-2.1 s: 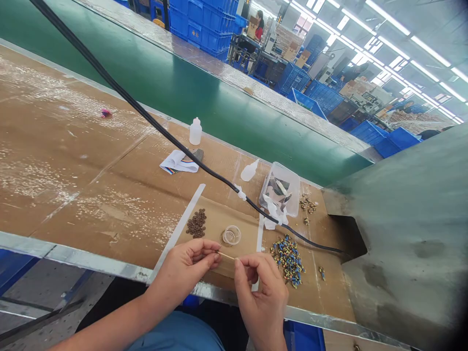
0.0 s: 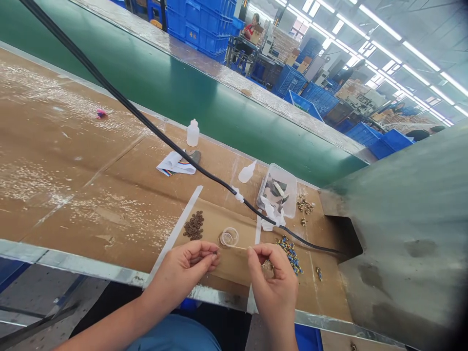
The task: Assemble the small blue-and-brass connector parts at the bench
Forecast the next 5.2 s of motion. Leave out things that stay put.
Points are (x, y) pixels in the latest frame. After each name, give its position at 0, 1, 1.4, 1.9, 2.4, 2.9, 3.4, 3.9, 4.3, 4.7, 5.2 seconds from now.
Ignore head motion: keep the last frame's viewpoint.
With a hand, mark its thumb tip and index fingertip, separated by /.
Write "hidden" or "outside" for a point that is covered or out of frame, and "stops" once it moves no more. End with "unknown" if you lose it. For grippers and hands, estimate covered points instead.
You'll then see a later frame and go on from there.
thin wooden applicator stick: (237, 249) (226, 254) (228, 255) (231, 254) (235, 240) stops
small blue-and-brass connector: hidden hidden hidden hidden hidden hidden (276, 267) (243, 266) (245, 258) hidden hidden
left hand: (217, 256)/(219, 251) (218, 258)/(219, 252) (218, 257)/(219, 252) (218, 256)/(219, 251) (221, 255)/(217, 248) (224, 257)/(219, 250) (224, 263)/(221, 257) stops
right hand: (252, 252)/(250, 259) (241, 258)/(238, 266) (244, 258)/(241, 269) (248, 256)/(246, 267) (246, 252)/(244, 244) (284, 268)/(279, 266) (277, 272)/(276, 265) (249, 273)/(246, 267) (248, 271)/(243, 267) (248, 269)/(237, 266) (239, 248)/(236, 245)

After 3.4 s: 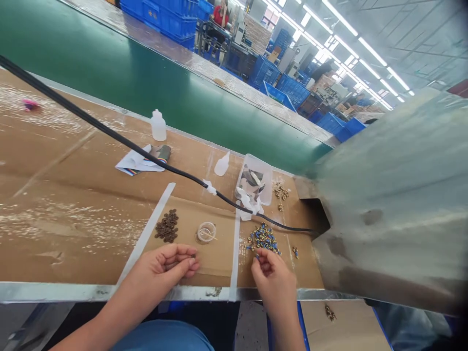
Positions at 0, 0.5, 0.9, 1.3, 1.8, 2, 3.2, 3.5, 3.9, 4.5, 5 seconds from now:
thin wooden applicator stick: (211, 236) (211, 236) (211, 236) (211, 236) (208, 235) (209, 239) (205, 254) (205, 254) (214, 232) (209, 237) (209, 237)
small blue-and-brass connector: (255, 254) (221, 259) (223, 251) hidden hidden hidden hidden hidden (221, 253) (224, 251) (218, 255)
right hand: (256, 259)/(255, 253) (226, 266)/(223, 260) (226, 263)/(221, 260) (227, 261)/(215, 260) (215, 242)/(212, 240) (219, 242)/(217, 244) (220, 251)/(219, 259) (221, 251)/(220, 260) (226, 237)/(225, 240) (230, 256)/(228, 255) (222, 261)/(220, 261)

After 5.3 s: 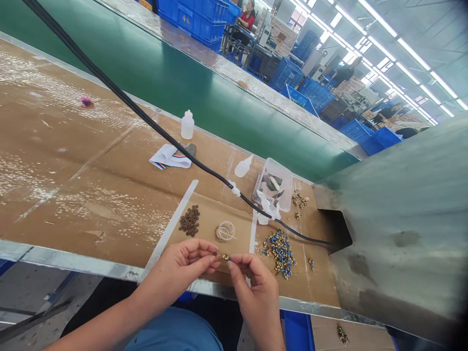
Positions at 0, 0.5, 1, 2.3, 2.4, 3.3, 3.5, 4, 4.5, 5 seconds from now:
small blue-and-brass connector: (226, 257) (220, 256) stops
left hand: (219, 256)/(218, 253) (217, 257)/(218, 252) (217, 257)/(218, 252) (213, 261)/(219, 255) stops
right hand: (232, 263)/(227, 263) (226, 264)/(222, 262) (224, 262)/(221, 262) (220, 266)/(216, 263) stops

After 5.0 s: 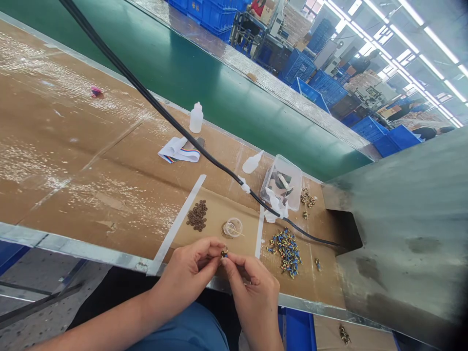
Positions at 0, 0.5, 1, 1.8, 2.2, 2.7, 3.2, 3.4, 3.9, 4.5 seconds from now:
left hand: (219, 258)/(226, 248) (220, 259)/(227, 248) (220, 258)/(227, 247) (220, 259)/(226, 248) (220, 258)/(225, 246) (220, 258)/(225, 243) (220, 258)/(225, 244) (219, 260)/(226, 245) (220, 259)/(226, 244) (223, 253)/(223, 239)
right hand: (229, 262)/(223, 260) (229, 262)/(223, 260) (229, 263)/(224, 261) (229, 263)/(224, 261) (232, 265)/(227, 260) (231, 265)/(227, 262) (231, 265)/(227, 262) (231, 264)/(227, 263) (232, 264)/(227, 263) (234, 271)/(226, 265)

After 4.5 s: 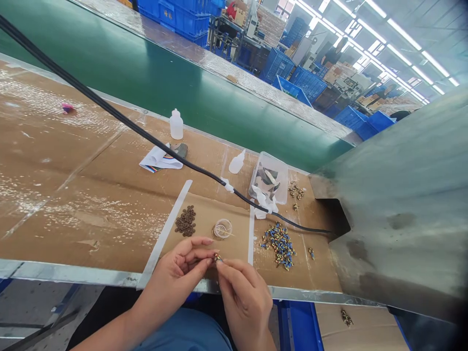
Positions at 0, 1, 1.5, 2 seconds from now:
small blue-and-brass connector: (217, 257) (261, 246) (308, 251) hidden
left hand: (213, 256)/(212, 242) (209, 253)/(206, 238) (214, 257)/(214, 247) (181, 224)/(187, 224)
right hand: (225, 272)/(216, 267) (266, 257)/(262, 254) (307, 254)/(309, 257) unknown

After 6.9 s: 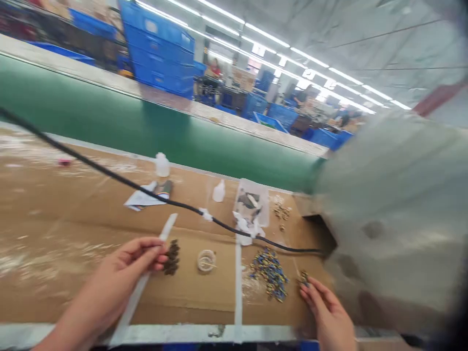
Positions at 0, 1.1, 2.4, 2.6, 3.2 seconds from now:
right hand: (308, 284)/(308, 279) (223, 293)/(220, 287) (206, 295)/(201, 292) (208, 292)/(206, 288) (215, 270)/(214, 268)

